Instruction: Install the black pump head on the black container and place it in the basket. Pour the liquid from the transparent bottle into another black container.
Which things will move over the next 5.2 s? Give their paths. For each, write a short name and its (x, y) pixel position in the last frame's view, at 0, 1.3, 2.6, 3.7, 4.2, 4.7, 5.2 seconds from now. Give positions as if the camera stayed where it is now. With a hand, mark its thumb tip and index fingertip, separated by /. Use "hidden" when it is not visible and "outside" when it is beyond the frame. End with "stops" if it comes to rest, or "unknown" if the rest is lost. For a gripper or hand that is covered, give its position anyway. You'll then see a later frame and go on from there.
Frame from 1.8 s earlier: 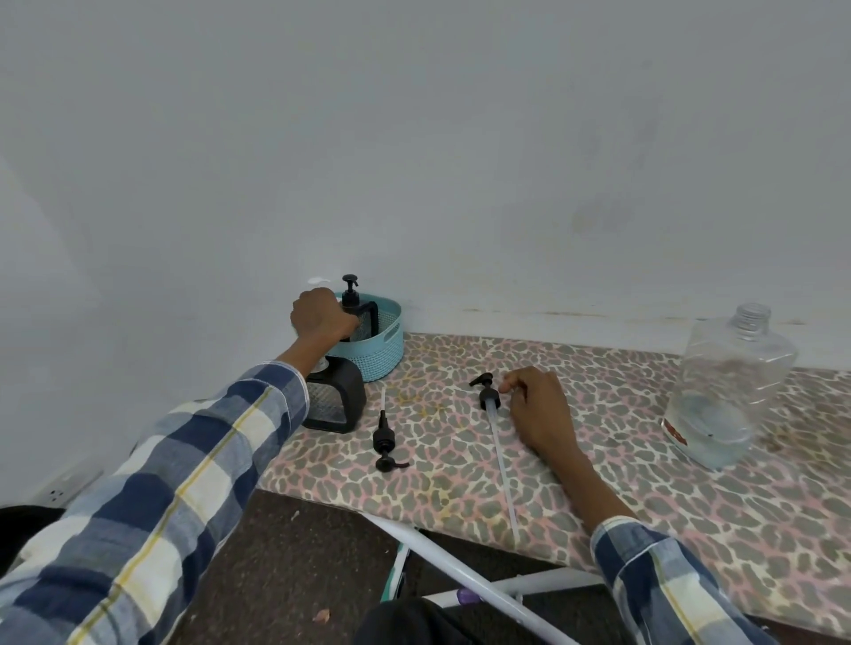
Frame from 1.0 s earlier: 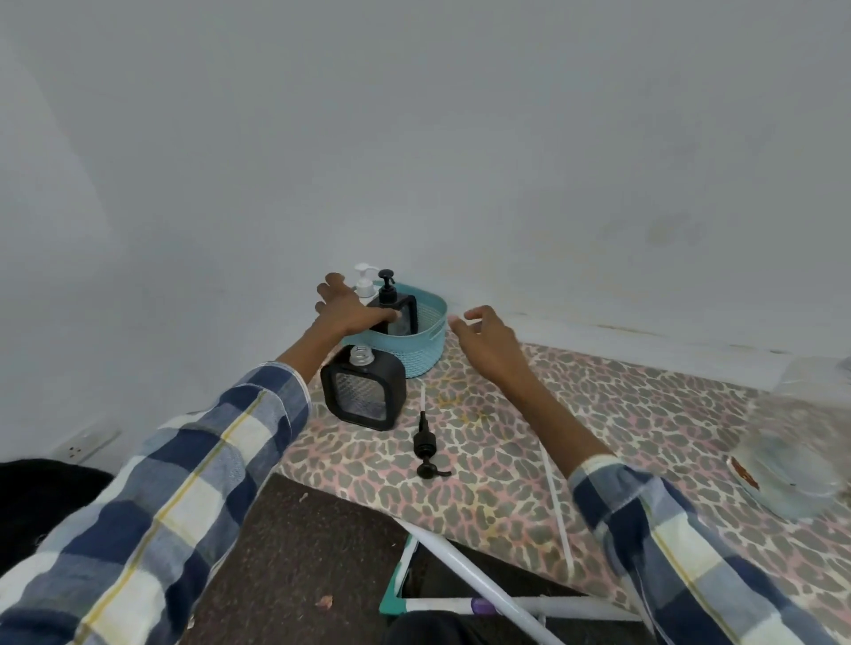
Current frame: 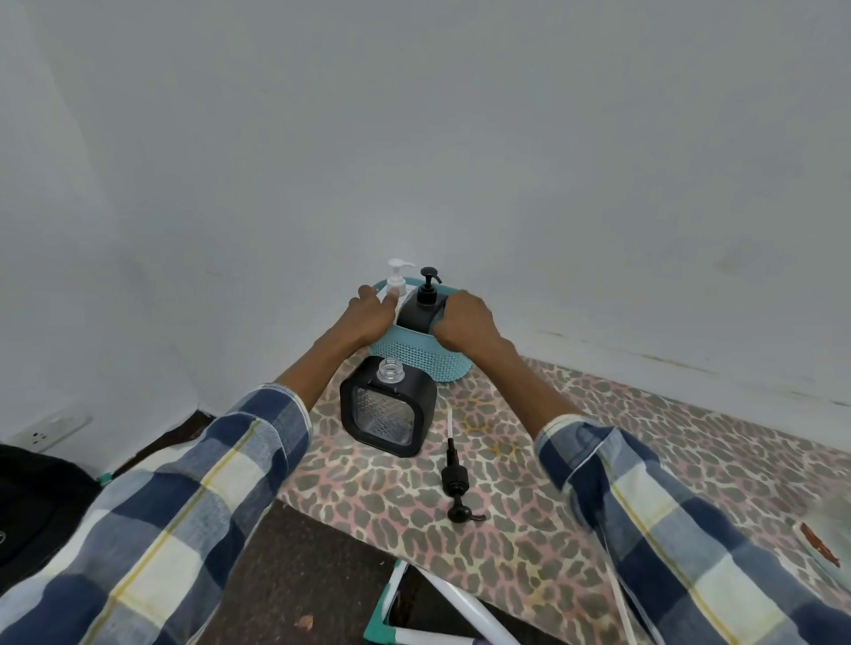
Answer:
black square container: (388, 407) (388, 407) (673, 472) (673, 465) (684, 469) stops
transparent plastic bottle: (830, 535) (830, 535) (830, 535) (822, 481) outside (846, 467) (848, 458)
left hand: (393, 287)/(370, 292) (361, 320)/(378, 336) (715, 517)/(661, 467) (705, 518)/(671, 467) (715, 520)/(687, 459) (719, 520)/(688, 459) (722, 521)/(691, 460)
right hand: (449, 318)/(450, 321) (392, 405)/(419, 350) (850, 518)/outside (841, 532)/outside outside outside outside

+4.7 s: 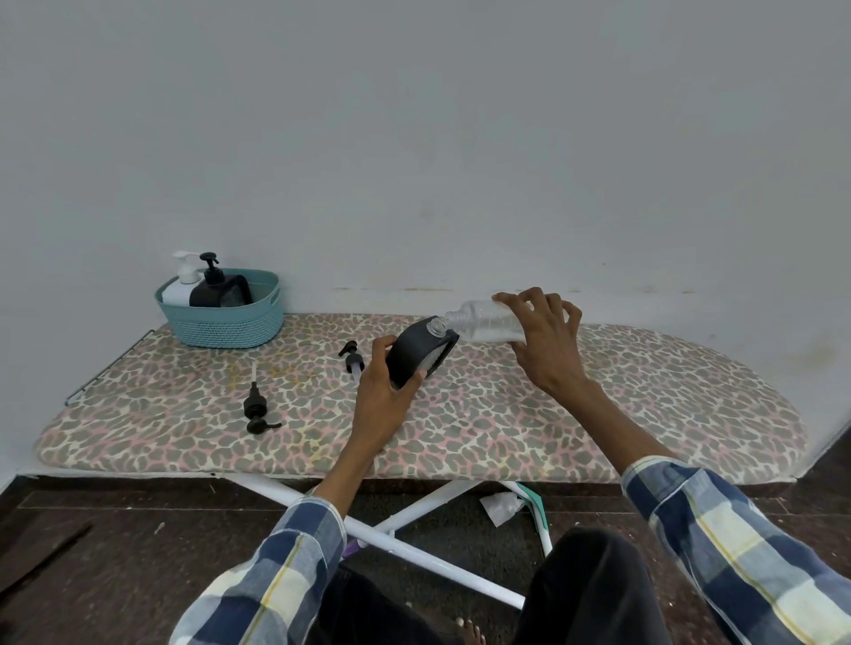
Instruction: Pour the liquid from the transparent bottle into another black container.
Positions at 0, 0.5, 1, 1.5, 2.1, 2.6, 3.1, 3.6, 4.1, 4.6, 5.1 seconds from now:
right hand: (520, 347)/(501, 300) (519, 340)/(499, 294) (527, 336)/(497, 290) (532, 334)/(498, 289) (534, 334)/(496, 288) (534, 336)/(496, 287) (536, 334)/(496, 287) stops

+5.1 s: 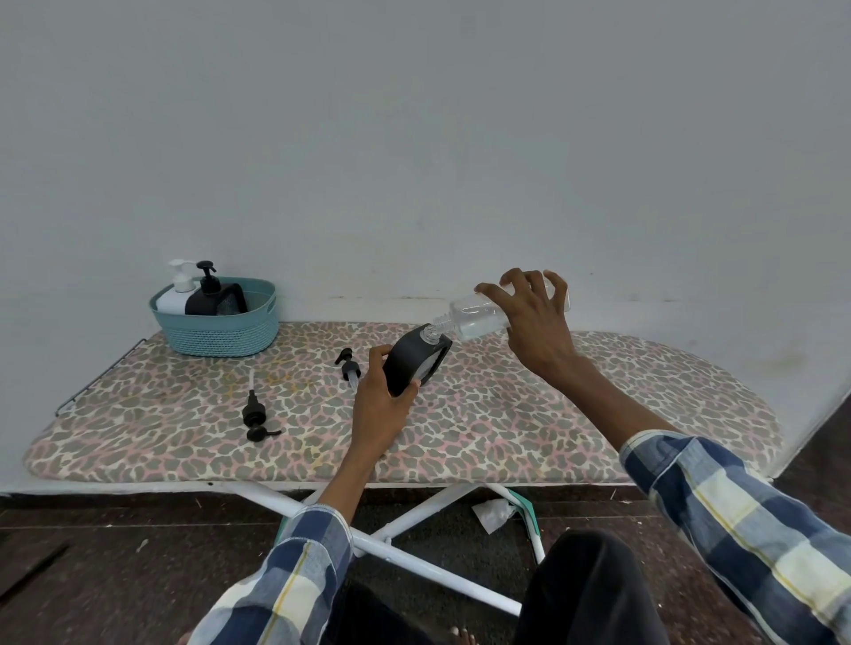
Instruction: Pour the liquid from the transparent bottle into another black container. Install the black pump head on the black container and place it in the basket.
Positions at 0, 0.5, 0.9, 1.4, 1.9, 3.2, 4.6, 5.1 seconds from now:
black pump head with short tube: (254, 415) (254, 415) (254, 415) (254, 415) (254, 415) (341, 343) (440, 275) (452, 276)
transparent plastic bottle: (487, 314) (486, 316) (483, 327) (507, 329) stops
left hand: (417, 381)/(394, 348) (416, 381)/(395, 348) (412, 378)/(391, 347) (412, 375)/(382, 346) (392, 360)/(374, 352) (354, 346)/(340, 322) (387, 360)/(372, 338) (383, 359)/(381, 335)
right hand: (531, 335)/(487, 293) (529, 338)/(488, 294) (503, 356)/(483, 310) (485, 346)/(518, 321) (480, 362)/(517, 338) (434, 358)/(439, 335) (433, 279)/(433, 274) (441, 282)/(447, 266)

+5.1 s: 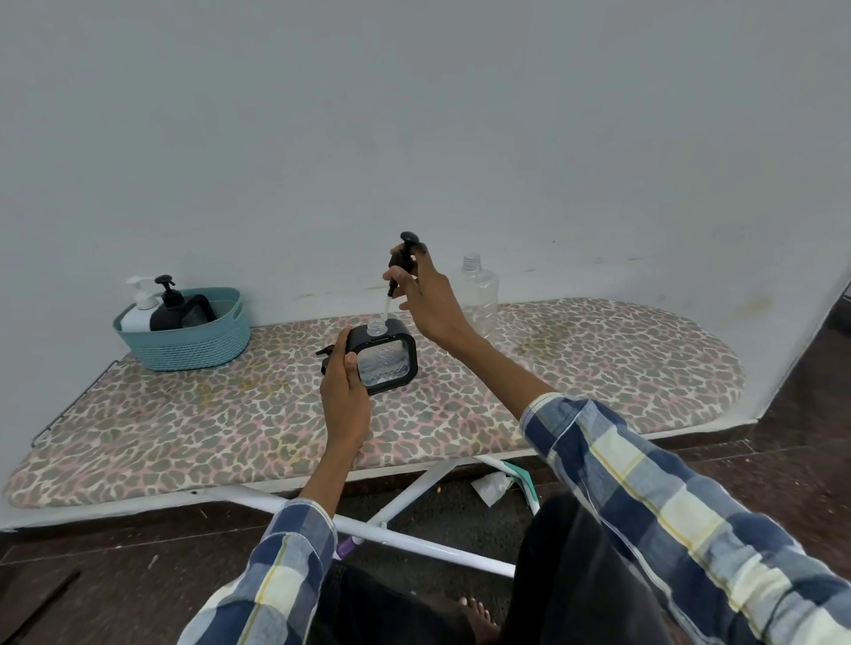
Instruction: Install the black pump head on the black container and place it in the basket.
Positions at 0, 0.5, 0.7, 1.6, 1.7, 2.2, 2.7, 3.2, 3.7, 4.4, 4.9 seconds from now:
black pump head with short tube: (403, 261) (395, 263) (401, 254) (376, 315) stops
right hand: (392, 267)/(399, 251) (391, 271)/(390, 255) (396, 260)/(396, 246) (368, 331)/(381, 320) (367, 333)/(388, 322) (383, 332)/(374, 305) (368, 328)/(380, 316) (362, 333)/(392, 328) (373, 336)/(394, 326) (376, 323)/(377, 314) (372, 328)/(373, 316)

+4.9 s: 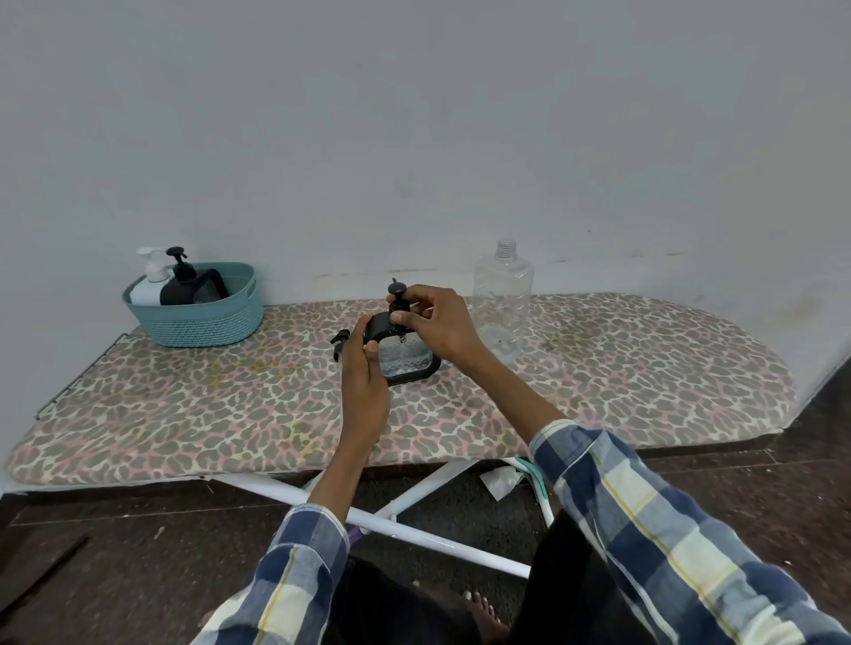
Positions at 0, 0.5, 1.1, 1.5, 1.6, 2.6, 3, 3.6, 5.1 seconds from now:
left hand: (370, 340)/(366, 317) (367, 338)/(365, 315) (407, 351)/(370, 318) (402, 355)/(367, 325) (405, 354)/(368, 324) (398, 351)/(371, 319) (396, 352)/(369, 328) (414, 350)/(377, 338) (397, 346)/(372, 335)
right hand: (394, 315)/(396, 302) (395, 315)/(385, 300) (393, 316)/(394, 303) (383, 321)/(391, 307) (392, 326)/(391, 311) (407, 325)/(403, 310) (407, 326)/(394, 308) (417, 318)/(424, 308) (442, 303)/(440, 305)

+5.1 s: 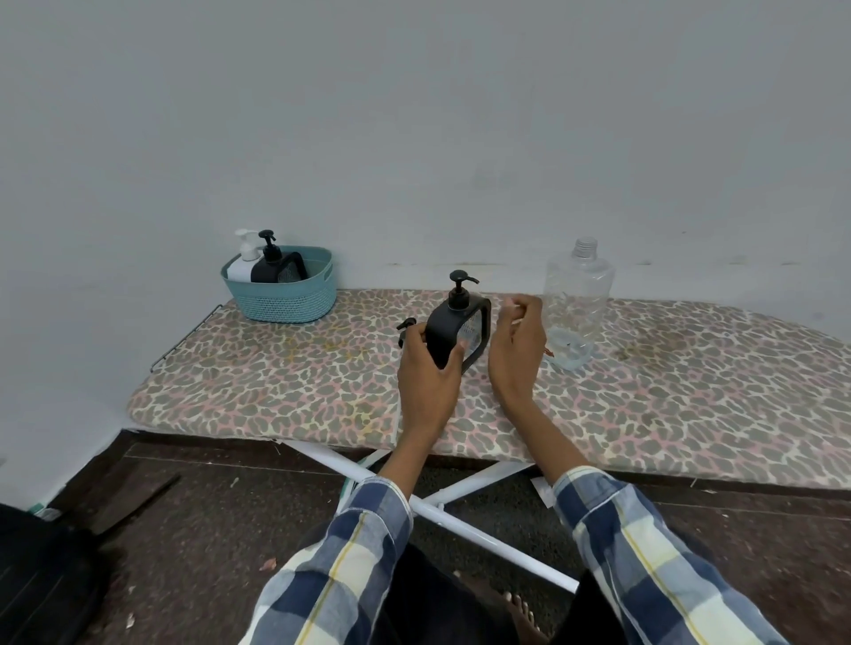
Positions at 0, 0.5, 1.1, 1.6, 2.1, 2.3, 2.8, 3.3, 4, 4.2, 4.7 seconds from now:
black square container: (459, 332) (360, 272) (293, 241) (293, 241) (303, 253) (304, 257) (306, 263) (300, 268) (294, 267) stops
black pump head with short tube: (459, 291) (347, 229) (283, 199) (286, 201) (302, 224) (302, 230) (296, 248) (296, 247) (292, 238) (291, 235) (286, 247)
teal plastic basket: (283, 294) (283, 294) (283, 294) (283, 294) (283, 294) (283, 294) (283, 294) (283, 294) (262, 289) (268, 293) (281, 295)
left hand: (460, 340)/(436, 326) (364, 280)/(338, 276) (291, 236)/(265, 238) (291, 232)/(266, 240) (307, 257)/(278, 257) (308, 257)/(283, 265) (307, 269)/(274, 266) (249, 260)/(227, 266) (273, 264)/(259, 269) (268, 261)/(247, 263) (251, 257)/(224, 245)
right hand: (510, 301)/(507, 303) (439, 305)/(433, 310) (432, 331)/(430, 336) (433, 333)/(428, 337) (433, 333)/(428, 336) (433, 333)/(428, 336) (433, 333)/(427, 337) (419, 300)/(410, 298) (288, 264)/(288, 266) (286, 267)/(284, 265) (306, 255)/(311, 253)

